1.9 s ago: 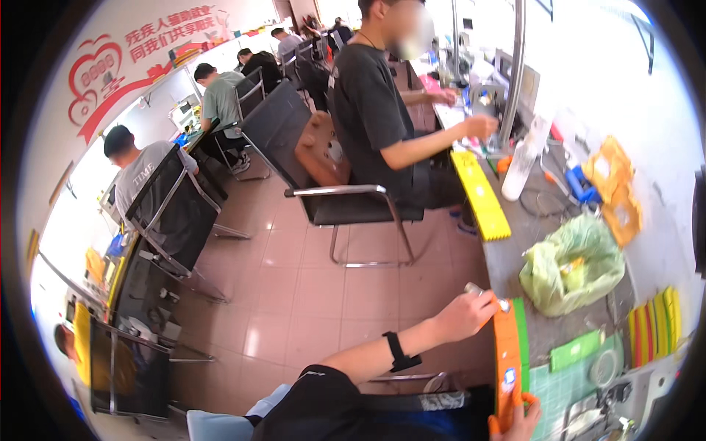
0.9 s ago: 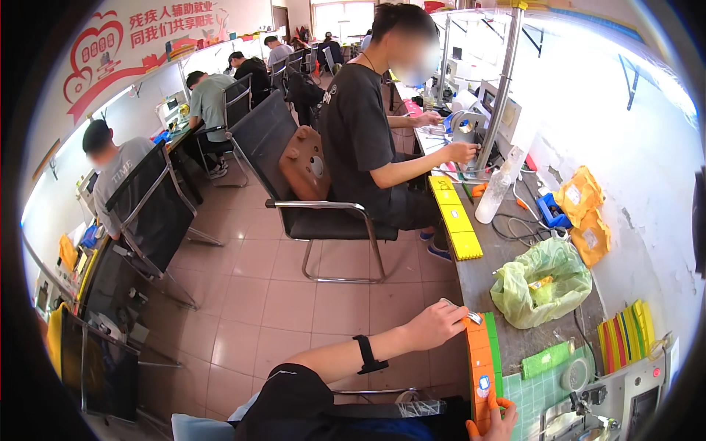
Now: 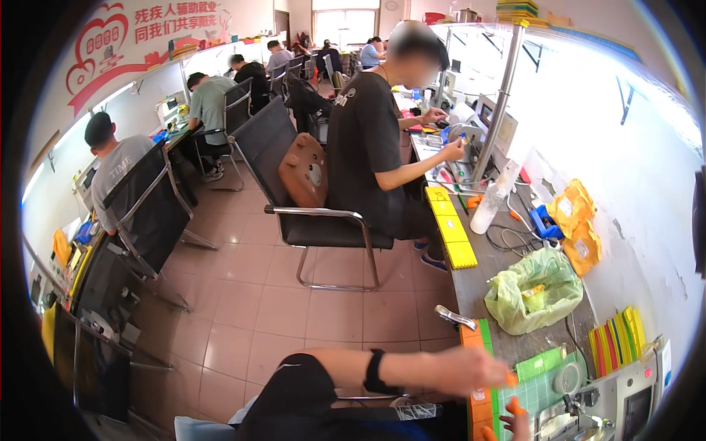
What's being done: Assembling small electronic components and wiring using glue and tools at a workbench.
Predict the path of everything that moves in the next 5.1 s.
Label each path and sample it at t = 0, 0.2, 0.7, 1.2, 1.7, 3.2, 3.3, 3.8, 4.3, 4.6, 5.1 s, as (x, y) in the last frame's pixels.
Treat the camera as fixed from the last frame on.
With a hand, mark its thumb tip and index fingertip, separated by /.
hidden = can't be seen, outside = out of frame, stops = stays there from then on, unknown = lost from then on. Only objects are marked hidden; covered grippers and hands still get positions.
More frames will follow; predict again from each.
left hand: (483, 385)/(498, 380) (499, 435)/(512, 433) outside outside outside (554, 384)/(557, 382) (555, 384)/(558, 382) (554, 382)/(558, 379) (560, 384)/(562, 382) (558, 381)/(559, 380) (559, 377)/(560, 377)
right hand: (489, 431)/(513, 403) outside/(532, 428) outside outside outside outside outside outside outside/(515, 438) stops

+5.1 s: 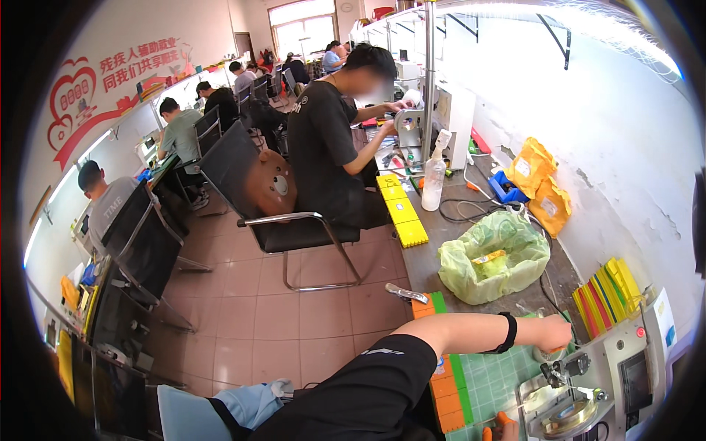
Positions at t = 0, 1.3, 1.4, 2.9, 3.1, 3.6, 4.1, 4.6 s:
left hand: (549, 348)/(550, 347) (549, 341)/(548, 330) (549, 338)/(547, 325) (505, 399)/(519, 383) (510, 382)/(526, 376) (508, 396)/(534, 386) (495, 395)/(494, 398) (505, 414)/(512, 411)
right hand: (489, 429)/(501, 415) (490, 438)/(503, 424) (491, 437)/(504, 422) (512, 407)/(522, 403) (531, 416)/(531, 410) (513, 415)/(511, 412) (534, 429)/(532, 427) (517, 417)/(521, 414)

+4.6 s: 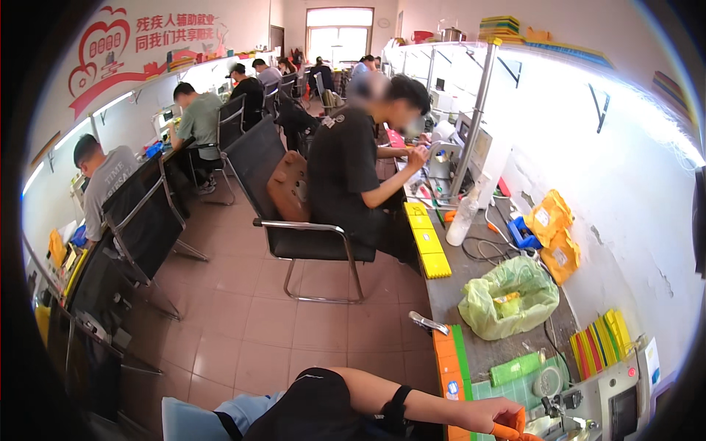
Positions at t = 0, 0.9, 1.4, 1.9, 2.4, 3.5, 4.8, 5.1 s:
left hand: (513, 438)/(517, 436) (527, 403)/(541, 392) (562, 405)/(565, 403) (555, 407)/(563, 406) (551, 422)/(558, 413) (539, 410)/(552, 406) stops
right hand: outside/(524, 439) (523, 440)/outside (549, 430)/(543, 425) (550, 426)/(550, 423) (547, 433)/(546, 428) (541, 422)/(553, 420) (554, 420)/(557, 420) (556, 420)/(559, 419)

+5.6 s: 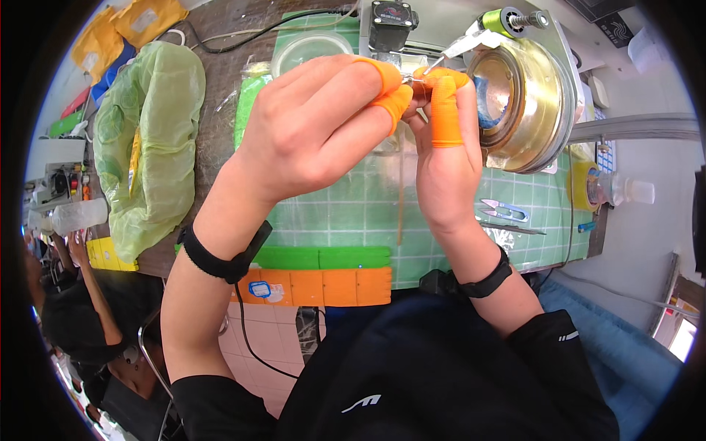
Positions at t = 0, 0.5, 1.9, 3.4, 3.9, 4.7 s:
left hand: (362, 115)/(386, 96) (312, 125)/(315, 93) (650, 226)/(660, 184) (654, 153)/(638, 98) outside (550, 315)/(575, 290)
right hand: (443, 89)/(420, 77) (476, 164)/(441, 169) (645, 220)/(653, 205) (661, 301)/(656, 295) (616, 326)/(616, 293) (535, 318)/(533, 303)

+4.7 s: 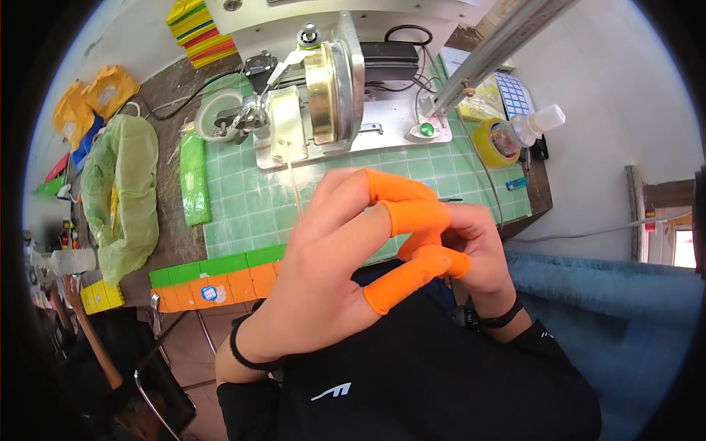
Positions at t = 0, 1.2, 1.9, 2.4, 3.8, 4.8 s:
left hand: (413, 248)/(420, 211) (195, 149)/(189, 121) (231, 118)/(230, 96) (201, 148)/(207, 126) (230, 139)/(233, 124) (187, 157)/(186, 136)
right hand: (416, 261)/(409, 248) (379, 86)/(378, 82) (388, 95)/(379, 86) (412, 92)/(421, 82) (434, 99)/(428, 93) (480, 107)/(486, 100)

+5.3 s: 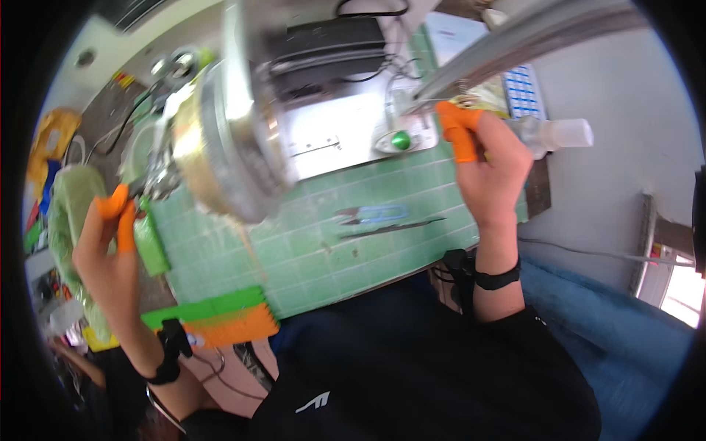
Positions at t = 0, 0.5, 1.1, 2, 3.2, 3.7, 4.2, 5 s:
long wooden cotton swab: (245, 243) (245, 243) (245, 243) (245, 243) (245, 243) (220, 167) (229, 203) (239, 219)
left hand: (124, 214)/(118, 186) (135, 217)/(121, 186) (121, 164)/(122, 103) (194, 268)/(188, 256) (259, 275)/(255, 265) (247, 263)/(241, 256) stops
right hand: (455, 125)/(468, 125) (244, 344)/(225, 319) (202, 160)/(200, 146) (200, 185)/(203, 171) (295, 263)/(283, 254) (266, 204)/(238, 172) (321, 280)/(298, 244) (356, 234)/(349, 184)

